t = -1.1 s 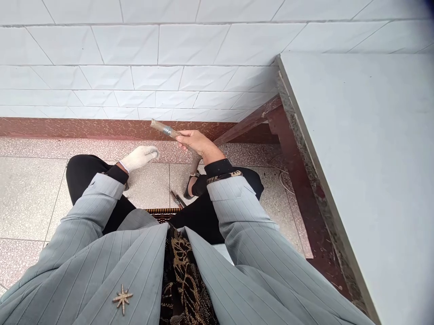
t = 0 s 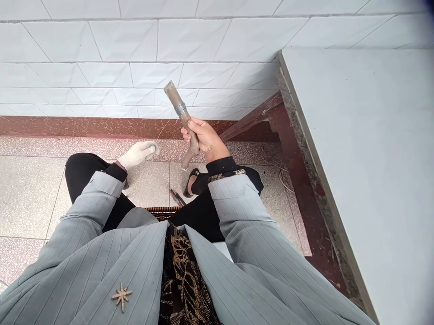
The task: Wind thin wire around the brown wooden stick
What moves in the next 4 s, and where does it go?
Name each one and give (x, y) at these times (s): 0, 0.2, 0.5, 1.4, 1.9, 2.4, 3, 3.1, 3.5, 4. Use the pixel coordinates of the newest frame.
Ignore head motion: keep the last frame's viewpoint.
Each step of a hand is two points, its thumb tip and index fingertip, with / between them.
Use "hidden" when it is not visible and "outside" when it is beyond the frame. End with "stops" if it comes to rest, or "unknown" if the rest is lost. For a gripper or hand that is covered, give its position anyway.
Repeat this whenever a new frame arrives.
brown wooden stick: (189, 127) (184, 134) (182, 143) (186, 133) (182, 144) (176, 143) (185, 136) (183, 143) (175, 162) (190, 128)
right hand: (181, 121)/(177, 121) (177, 127)/(176, 127) (178, 147)/(176, 146) (176, 126)/(176, 126) (179, 150)/(176, 147) (172, 152)/(162, 146) (179, 138)/(178, 135) (180, 147)/(178, 144) (177, 168)/(168, 166) (181, 121)/(180, 123)

